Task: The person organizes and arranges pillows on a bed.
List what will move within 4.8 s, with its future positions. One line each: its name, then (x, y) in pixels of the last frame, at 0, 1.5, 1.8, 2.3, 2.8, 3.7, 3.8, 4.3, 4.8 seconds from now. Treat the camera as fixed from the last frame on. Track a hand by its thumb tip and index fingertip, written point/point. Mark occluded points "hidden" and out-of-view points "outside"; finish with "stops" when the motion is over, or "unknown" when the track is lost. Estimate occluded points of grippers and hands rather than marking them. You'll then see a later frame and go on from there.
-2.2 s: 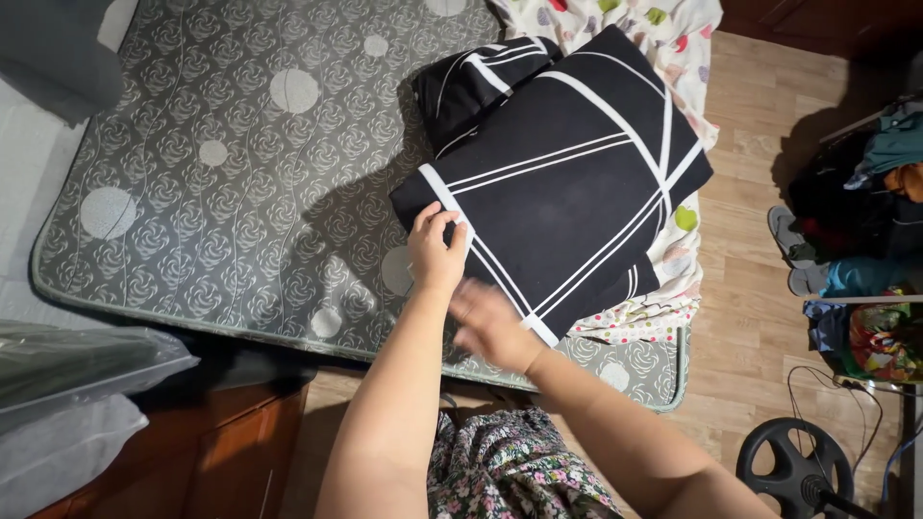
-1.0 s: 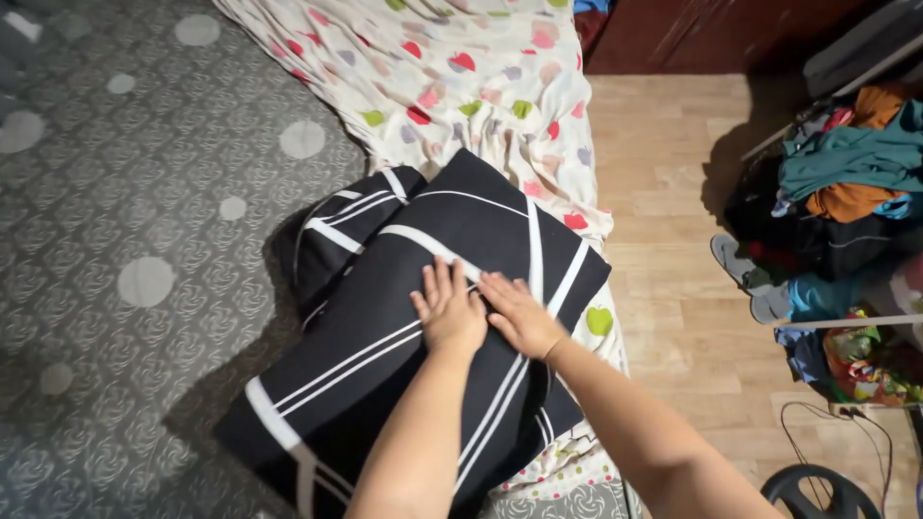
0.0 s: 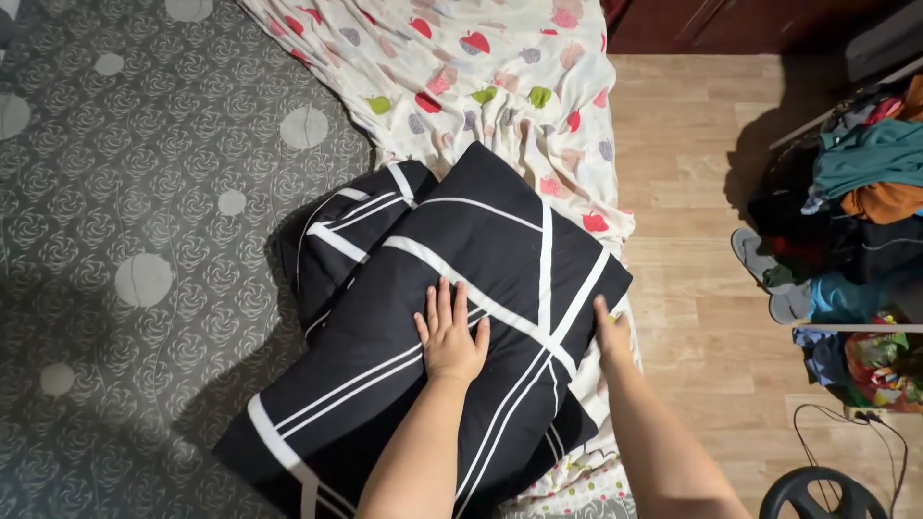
black pillow with white stripes: (433, 339) (394, 408) (381, 408) (390, 411) (382, 412) (380, 413) (380, 411) stops
left hand: (485, 321)/(460, 283) (459, 368)/(417, 330) (484, 383)/(428, 334) (482, 383)/(485, 346) (480, 381)/(482, 343) (479, 381)/(479, 345) (478, 380)/(477, 344) (479, 390)/(467, 344) (533, 357)/(481, 329)
right hand: (598, 295)/(609, 300) (523, 331)/(525, 325) (496, 298)/(505, 273) (482, 225)/(511, 203) (465, 247)/(481, 210) (428, 287)/(421, 244) (439, 336)/(414, 303) (519, 334)/(522, 305) (599, 346)/(597, 336)

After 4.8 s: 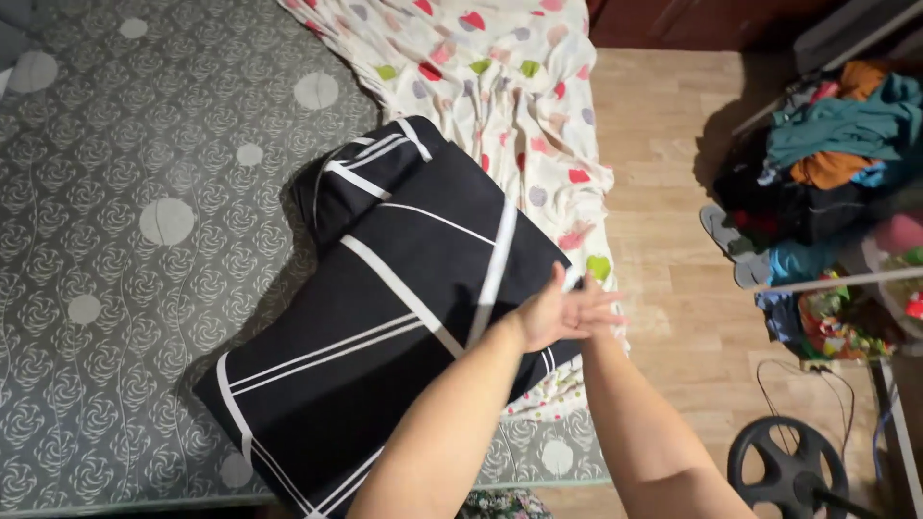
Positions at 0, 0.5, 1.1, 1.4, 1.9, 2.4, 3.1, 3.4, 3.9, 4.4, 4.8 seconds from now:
left hand: (523, 260)/(477, 243) (606, 310)/(605, 313) (471, 298)/(444, 265) (477, 302)/(445, 265) (475, 300)/(445, 264) (476, 302)/(446, 265) (478, 311)/(425, 267) (481, 318)/(419, 272) (487, 327)/(447, 273) (491, 343)/(470, 289) (492, 348)/(468, 294)
right hand: (579, 277)/(578, 273) (600, 301)/(575, 295) (585, 319)/(621, 321) (528, 336)/(535, 316) (590, 286)/(593, 282) (557, 267)/(536, 265) (484, 251)/(473, 243) (485, 255)/(473, 249) (478, 242)/(477, 217) (413, 235)/(401, 215) (369, 294)/(348, 275)

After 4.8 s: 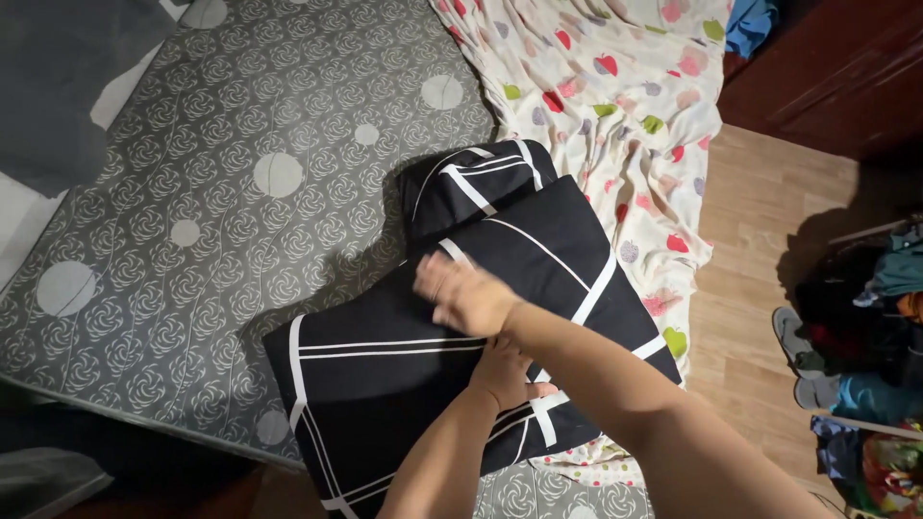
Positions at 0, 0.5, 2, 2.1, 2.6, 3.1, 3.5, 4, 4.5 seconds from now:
left hand: (552, 394)/(541, 332) (549, 389)/(540, 326) (618, 333)/(634, 285) (624, 334)/(640, 301) (617, 262)/(611, 267) (650, 327)/(642, 285) (601, 346)/(603, 313) (583, 371)/(588, 345) (551, 392)/(553, 345)
right hand: (453, 303)/(439, 279) (549, 294)/(552, 261) (621, 342)/(612, 322) (622, 347)/(613, 323) (653, 338)/(659, 325) (718, 400)/(743, 421) (629, 391)/(641, 377) (612, 406)/(605, 406) (558, 406)/(561, 414)

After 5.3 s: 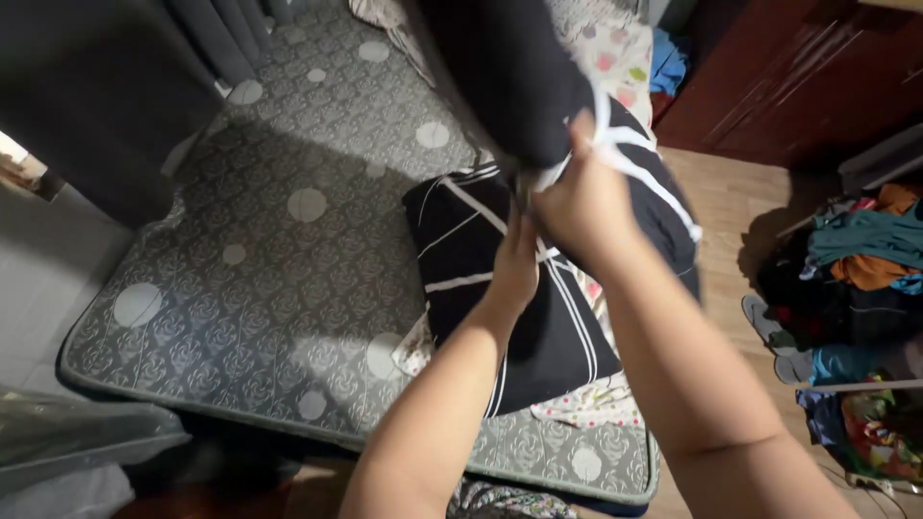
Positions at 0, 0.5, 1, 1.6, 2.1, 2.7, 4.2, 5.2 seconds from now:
black pillow with white stripes: (562, 130) (509, 273) (517, 279) (506, 271) (497, 268) (495, 273) (498, 285) (498, 280)
left hand: (526, 227)/(518, 201) (523, 281)/(515, 279) (354, 310)/(314, 314) (321, 299)/(305, 296) (326, 296)/(310, 291) (337, 296)/(328, 287) (549, 269)/(531, 243) (537, 280)/(519, 252)
right hand: (529, 185)/(553, 130) (536, 256)/(543, 233) (549, 221)/(567, 194) (402, 243)/(404, 242) (380, 347)/(373, 347) (407, 321)/(401, 308) (608, 251)/(623, 233) (687, 309)/(695, 312)

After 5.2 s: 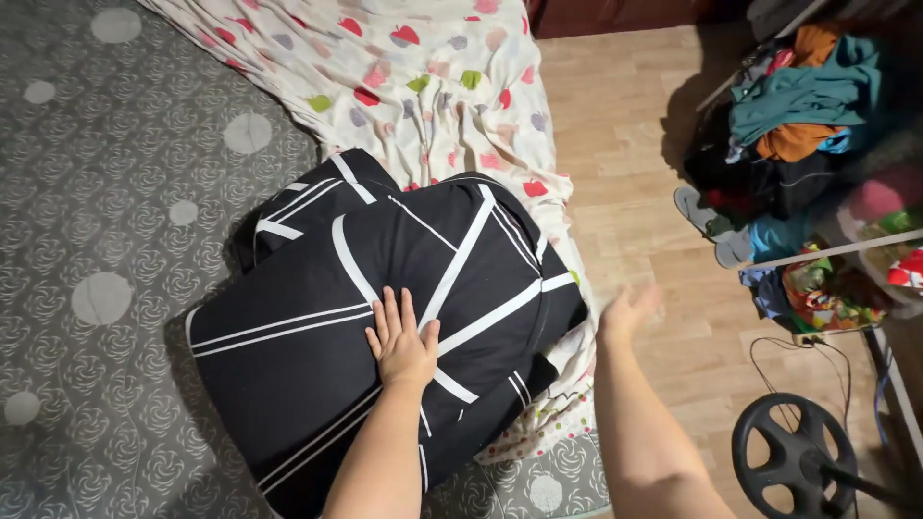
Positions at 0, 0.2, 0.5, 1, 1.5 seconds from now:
left hand: (432, 320)/(400, 288) (433, 319)/(401, 288) (438, 318)/(406, 287) (441, 329)/(417, 298) (194, 401)/(201, 377)
right hand: (617, 274)/(626, 268) (565, 234)/(556, 233) (528, 156)/(510, 157) (443, 154)/(433, 149) (276, 317)/(268, 294)

